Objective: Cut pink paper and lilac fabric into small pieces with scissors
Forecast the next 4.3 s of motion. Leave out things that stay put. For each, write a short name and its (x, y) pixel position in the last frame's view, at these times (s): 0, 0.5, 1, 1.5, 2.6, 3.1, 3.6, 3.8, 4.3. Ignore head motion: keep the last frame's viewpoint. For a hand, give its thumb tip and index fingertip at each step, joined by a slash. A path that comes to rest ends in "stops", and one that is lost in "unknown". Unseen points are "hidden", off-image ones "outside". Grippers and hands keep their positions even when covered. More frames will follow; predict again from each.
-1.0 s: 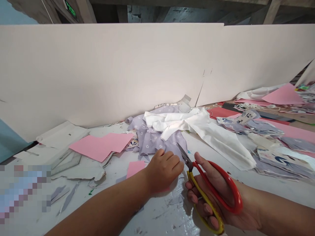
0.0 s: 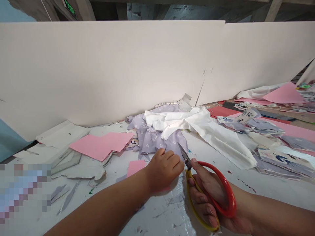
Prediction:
red and yellow scissors: (200, 181) (200, 179) (197, 173) (196, 175) (195, 169) (193, 165) stops
right hand: (188, 162)/(193, 184) (190, 157)/(191, 184) (187, 155)/(190, 177) (186, 159)/(192, 179) (184, 154)/(192, 173) (185, 145)/(189, 171) (184, 148)/(190, 168) (185, 149)/(191, 168) (185, 151)/(191, 169)

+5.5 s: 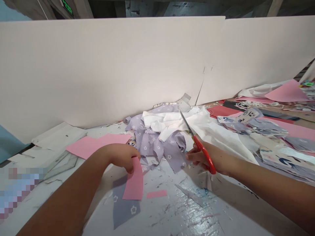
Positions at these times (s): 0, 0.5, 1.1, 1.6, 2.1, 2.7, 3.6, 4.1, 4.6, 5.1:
red and yellow scissors: (199, 145) (190, 151) (190, 150) (188, 152) (189, 149) (190, 150) (191, 150) (197, 144) (198, 139) (197, 142)
small pink paper rectangle: (134, 181) (170, 155) (174, 154) (176, 156) (176, 157) (175, 156) (175, 156) (140, 173) stops
left hand: (130, 168)/(132, 166) (164, 149)/(163, 145) (168, 146)/(166, 147) (169, 150)/(164, 149) (172, 153)/(174, 142) (158, 141)/(163, 139) (164, 145)/(167, 146) (171, 156)/(166, 155) (174, 172)/(175, 170) (159, 179)/(162, 174)
right hand: (187, 157)/(195, 158) (185, 162)/(189, 157) (184, 157)/(189, 155) (183, 162)/(187, 158) (184, 160)/(189, 157) (184, 159)/(191, 156) (183, 159)/(192, 156) (191, 138)/(196, 152) (190, 134)/(184, 142) (188, 138)/(189, 146)

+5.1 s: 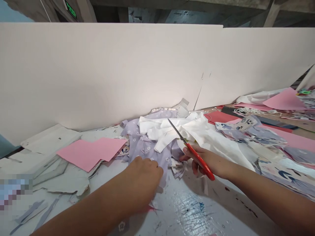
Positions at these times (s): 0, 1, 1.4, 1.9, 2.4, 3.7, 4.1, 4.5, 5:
red and yellow scissors: (193, 152) (221, 161) (215, 160) (205, 157) (204, 155) (201, 149) (198, 148) (196, 145) (198, 144)
lilac floral fabric: (151, 149) (150, 153) (149, 153) (148, 153) (145, 150) (146, 153) stops
left hand: (151, 192)/(154, 187) (160, 195)/(163, 189) (157, 199)/(159, 188) (158, 195)/(159, 187) (174, 183)/(176, 165) (186, 192)/(181, 177) (183, 192)/(180, 187) stops
right hand: (184, 147)/(185, 156) (206, 156)/(220, 175) (200, 156)/(216, 173) (192, 150)/(207, 169) (191, 144)/(206, 169) (189, 142)/(201, 162) (188, 140)/(202, 160) (188, 141)/(202, 157) (188, 138)/(205, 155)

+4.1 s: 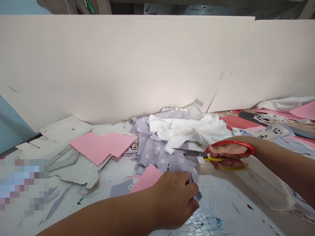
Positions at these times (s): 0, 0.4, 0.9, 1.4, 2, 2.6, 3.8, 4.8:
red and yellow scissors: (218, 155) (215, 152) (216, 150) (216, 150) (214, 149) (210, 148) (209, 148) (212, 148)
left hand: (199, 204)/(194, 196) (198, 204)/(194, 196) (198, 204)/(193, 194) (197, 203)/(193, 194) (197, 203)/(192, 194) (189, 205)/(191, 202) (190, 209)/(192, 205) (159, 145)/(164, 138)
right hand: (206, 145)/(220, 169) (205, 146)/(220, 166) (205, 143)/(224, 164) (208, 147)/(218, 164) (203, 141)/(214, 165) (199, 143)/(214, 164) (199, 146)/(217, 164) (203, 147)/(219, 164)

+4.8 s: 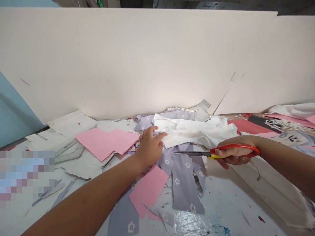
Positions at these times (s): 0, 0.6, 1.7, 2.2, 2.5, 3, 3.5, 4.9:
red and yellow scissors: (221, 153) (220, 154) (215, 152) (216, 150) (217, 152) (216, 153) (213, 153) (217, 154)
lilac floral fabric: (169, 159) (164, 157) (163, 157) (162, 157) (162, 157) hidden hidden hidden
left hand: (165, 145)/(169, 139) outside/(212, 194) outside/(212, 195) unknown
right hand: (212, 151)/(228, 170) (207, 148)/(222, 171) (204, 146)/(220, 168) (205, 146)/(222, 168) (204, 148)/(225, 168) (208, 151)/(222, 168) (202, 147)/(214, 170) (208, 151)/(217, 169)

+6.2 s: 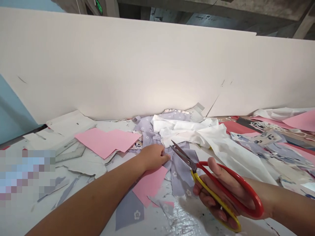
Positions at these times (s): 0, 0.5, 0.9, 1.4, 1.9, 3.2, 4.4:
red and yellow scissors: (214, 184) (213, 190) (197, 186) (190, 182) (186, 181) (216, 175) (197, 145)
left hand: (166, 155)/(161, 158) (162, 153)/(158, 156) (162, 151)/(158, 154) (163, 152)/(158, 154) (164, 152)/(158, 155) (160, 150)/(158, 153) (174, 154)/(169, 152)
right hand: (205, 158)/(199, 194) (200, 161)/(200, 203) (191, 158)/(187, 192) (185, 156)/(183, 184) (179, 159)/(179, 182) (204, 157)/(210, 185) (190, 140)/(188, 150)

